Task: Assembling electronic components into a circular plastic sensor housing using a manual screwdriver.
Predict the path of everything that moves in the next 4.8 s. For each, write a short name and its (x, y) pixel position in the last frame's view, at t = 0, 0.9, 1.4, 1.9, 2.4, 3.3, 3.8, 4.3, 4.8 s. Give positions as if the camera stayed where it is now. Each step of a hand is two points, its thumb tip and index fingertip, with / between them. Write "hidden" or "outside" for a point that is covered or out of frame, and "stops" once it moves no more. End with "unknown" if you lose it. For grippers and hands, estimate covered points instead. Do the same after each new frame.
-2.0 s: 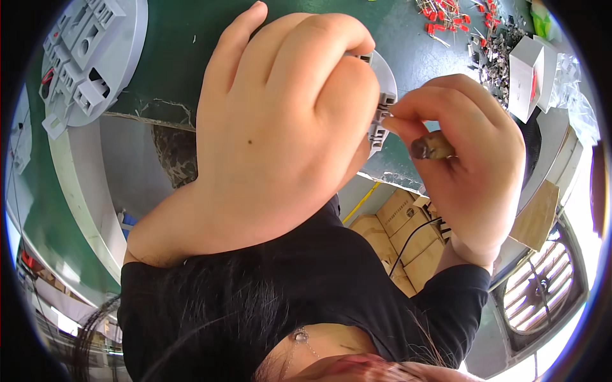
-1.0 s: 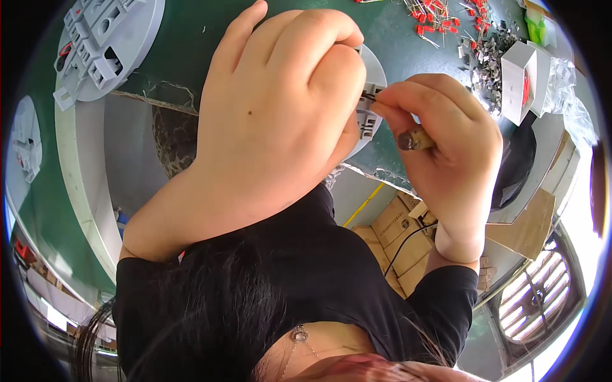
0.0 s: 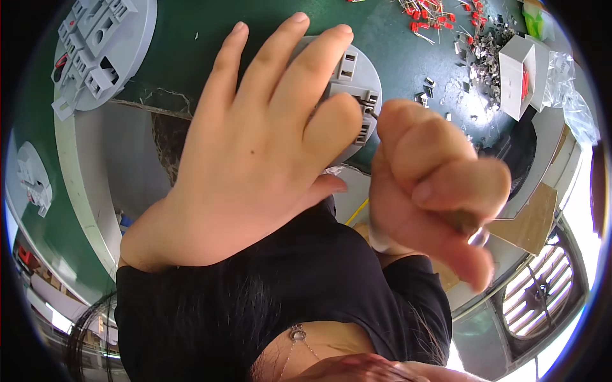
round gray plastic sensor housing: (318, 100) hidden (59, 149) stops
round gray plastic sensor housing: hidden hidden hidden (341, 66) (341, 66) (343, 81) (340, 75) (333, 65) (324, 59)
small brown-handled screwdriver: (430, 181) (487, 171) (460, 171) (429, 123) (444, 154) (428, 157) (414, 152) (407, 142) (400, 136)
red component with wire leads: hidden hidden hidden hidden (369, 4) (362, 89) (367, 86) (366, 80) (360, 77)
small metal contact clip: hidden hidden hidden (409, 84) (408, 93) (405, 113) (381, 107) (375, 93) (376, 83)
right hand: (465, 311)/(434, 207) (536, 243)/(501, 200) (429, 137)/(439, 129) (414, 97)/(426, 93) (425, 109)/(438, 107) (389, 123)/(414, 118) (384, 110)/(402, 105) (384, 99)/(393, 89) (385, 91)/(393, 74)

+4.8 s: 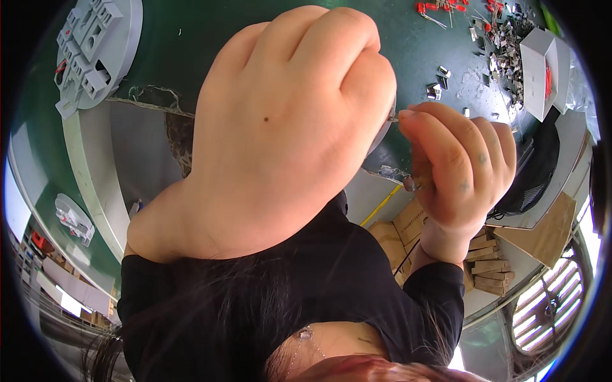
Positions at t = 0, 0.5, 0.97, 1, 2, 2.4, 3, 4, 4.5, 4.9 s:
round gray plastic sensor housing: (332, 100) (331, 102) (330, 104) (328, 105) (320, 110) (322, 108) (324, 108) (321, 105) (316, 106) (311, 102)
small brown-handled screwdriver: (415, 181) (401, 178) (414, 202) (414, 200) (429, 159) (422, 156) (414, 151) (406, 159) (400, 154) (369, 141)
red component with wire leads: (374, 119) (368, 114) (362, 110) (359, 111) (352, 108) (353, 106) (353, 108) (351, 105) stops
small metal contact clip: (394, 118) (386, 114) (378, 109) (374, 112) (369, 105) (370, 104) (369, 105) (366, 100) (364, 99) hidden
small metal contact clip: hidden hidden hidden hidden (394, 111) (384, 120) (385, 119) (380, 125) (385, 122) (376, 116)
left hand: (329, 99)/(343, 106) (339, 91)/(347, 100) (315, 96)/(322, 96) (313, 96)/(319, 96) (312, 97)/(319, 95) (317, 104)/(324, 102) (316, 106)/(324, 106) (304, 97)/(316, 99) (314, 99)/(318, 105) (302, 95)/(306, 92)
right hand: (405, 125)/(413, 110) (399, 144)/(396, 116) (419, 140)/(410, 116) (426, 132)/(421, 111) (380, 117)/(398, 101) (376, 127)/(393, 120) (376, 129)/(392, 129) (366, 137)/(382, 128) (388, 127)/(391, 118) (397, 131)/(386, 113)

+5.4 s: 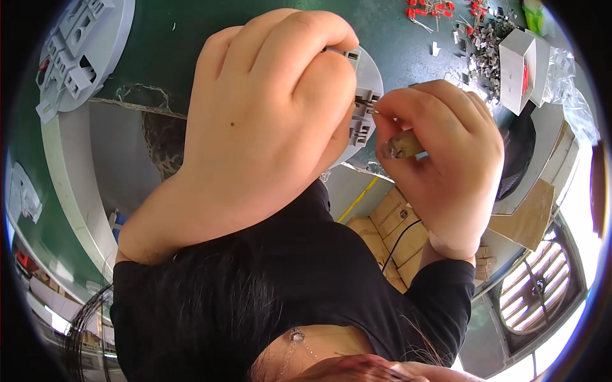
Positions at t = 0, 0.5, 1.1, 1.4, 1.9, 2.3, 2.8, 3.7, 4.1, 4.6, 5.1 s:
round gray plastic sensor housing: (319, 103) (315, 98) (330, 106) (324, 106) (312, 99) hidden (22, 179) stops
round gray plastic sensor housing: hidden hidden hidden hidden hidden hidden hidden (294, 53) (294, 53) (286, 52) (276, 65)
small brown-handled screwdriver: (405, 144) (412, 156) (460, 190) (425, 170) (432, 149) (467, 156) (510, 159) (460, 83) (435, 33) (363, 103) (342, 121)
red component with wire leads: hidden hidden hidden hidden hidden hidden hidden outside outside (281, 20) (300, 37)
small metal contact clip: hidden hidden hidden hidden hidden hidden hidden (432, 18) (423, 10) hidden hidden
left hand: (314, 102)/(330, 105) (316, 92)/(322, 90) (321, 98)/(335, 96) (313, 108)/(331, 94) (292, 161)/(337, 103) unknown
right hand: (395, 130)/(396, 117) (391, 131)/(387, 112) (530, 302)/(492, 259) (486, 288)/(442, 211) (529, 286)/(462, 155) (525, 271)/(489, 210) (487, 114)/(474, 106) (437, 64)/(448, 51) (427, 27)/(432, 15) (358, 81)/(364, 63) (344, 113)/(335, 57)

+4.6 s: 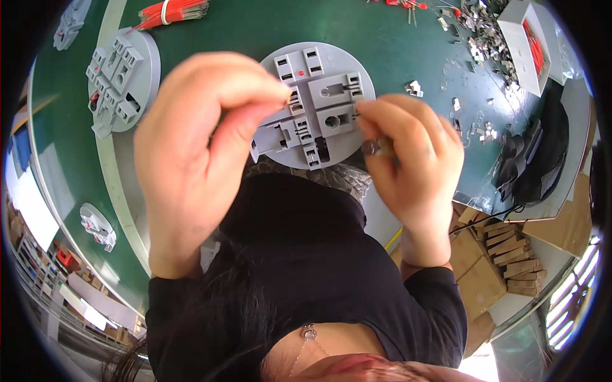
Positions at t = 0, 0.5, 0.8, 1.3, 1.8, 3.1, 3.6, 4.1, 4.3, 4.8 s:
round gray plastic sensor housing: (312, 105) (305, 119) (304, 117) (313, 109) (305, 116) (311, 118) (300, 119) (305, 118) stops
small brown-handled screwdriver: (380, 147) (362, 166) (366, 167) (388, 172) (409, 159) (374, 156) (455, 135) (441, 155) (411, 142) (405, 152)
red component with wire leads: (290, 94) (312, 101) (323, 105) (332, 91) (320, 105) (332, 109) (317, 110) (318, 108) (321, 107) (324, 106)
small metal contact clip: hidden hidden hidden (358, 106) (363, 117) (347, 105) (337, 104) (334, 102) stops
small metal contact clip: hidden hidden hidden hidden hidden hidden hidden (401, 110) (372, 108) (364, 115)
left hand: (272, 96)/(285, 82) (289, 113)/(310, 101) (289, 118)/(296, 100) (296, 102)/(305, 87) (279, 114)/(287, 106) (269, 107)/(280, 106) (271, 112)/(278, 112) (275, 110)/(279, 110) (281, 106)/(287, 105) (275, 114)/(291, 112)
right hand: (374, 126)/(372, 112) (368, 156)/(346, 113) (371, 140)/(344, 112) (366, 147)/(356, 117) (374, 125)/(378, 108) (376, 124)/(357, 97) (412, 114)/(412, 102) (400, 124)/(402, 104) (377, 120)/(374, 95) (373, 123)/(366, 105)

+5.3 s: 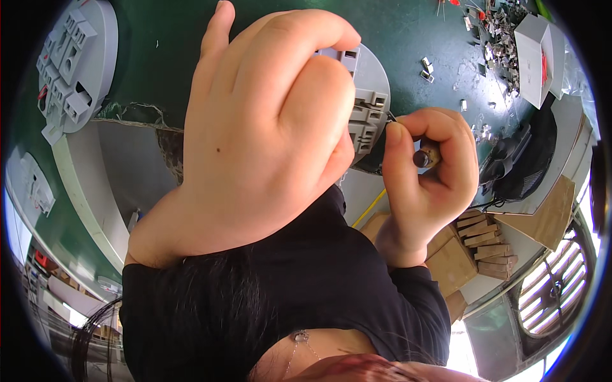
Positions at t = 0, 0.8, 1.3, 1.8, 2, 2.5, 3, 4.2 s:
round gray plastic sensor housing: (327, 105) (326, 105) (341, 103) (357, 101) (359, 100) (346, 89) (342, 89) (328, 93)
small brown-handled screwdriver: (427, 157) (394, 157) (429, 144) (445, 179) (481, 176) (451, 189) (459, 173) (469, 146)
small metal contact clip: (391, 117) (394, 110) (395, 106) (408, 104) (409, 105) hidden hidden hidden
left hand: (299, 111)/(325, 109) (304, 111)/(320, 110) (321, 110)/(338, 110) (352, 87)/(381, 94) (353, 87)/(381, 93) (314, 93)/(343, 81) (326, 99)/(363, 72) (321, 150)/(357, 98)
right hand: (378, 125)/(402, 128) (413, 122)/(405, 113) (413, 124)/(412, 110) (410, 156)/(419, 132) (538, 292)/(498, 234) (473, 299)/(497, 192) (477, 277)/(477, 170) (526, 244)/(485, 132)

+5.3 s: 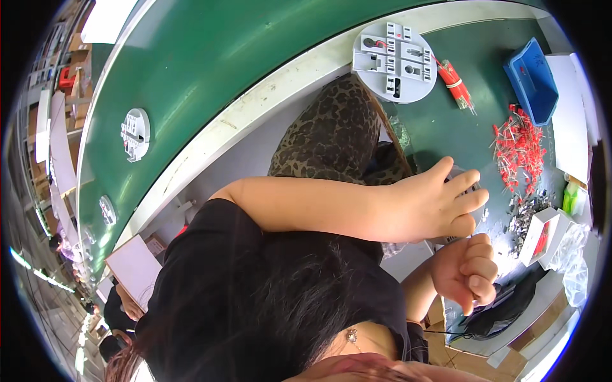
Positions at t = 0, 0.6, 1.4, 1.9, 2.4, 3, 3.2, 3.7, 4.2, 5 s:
round gray plastic sensor housing: (451, 202) (464, 226) (204, 137) (124, 144) (141, 151) stops
round gray plastic sensor housing: hidden outside outside outside outside outside (446, 181) (446, 199) stops
small brown-handled screwdriver: (475, 272) (477, 315) (465, 260) (472, 240) (467, 244) (493, 305) (480, 250) (471, 228) (469, 226) (462, 253)
red component with wire leads: hidden hidden hidden hidden hidden hidden hidden (491, 130) (496, 137) (464, 202)
left hand: (443, 222)/(452, 213) (423, 272)/(493, 172) (130, 123)/(236, 21) (145, 126)/(114, 133) (376, 108)/(416, 33) outside (405, 193)/(475, 187) (481, 134)/(496, 124) (493, 133)/(493, 132) (456, 199)/(474, 200)
right hand: (458, 319)/(472, 277) (461, 364)/(472, 336) (482, 289)/(470, 259) (492, 264)/(480, 238) (487, 271)/(476, 244) (501, 276)/(501, 272) (481, 235)/(486, 233) (469, 220)/(476, 221) (468, 217)/(475, 221) (459, 239)/(472, 232)

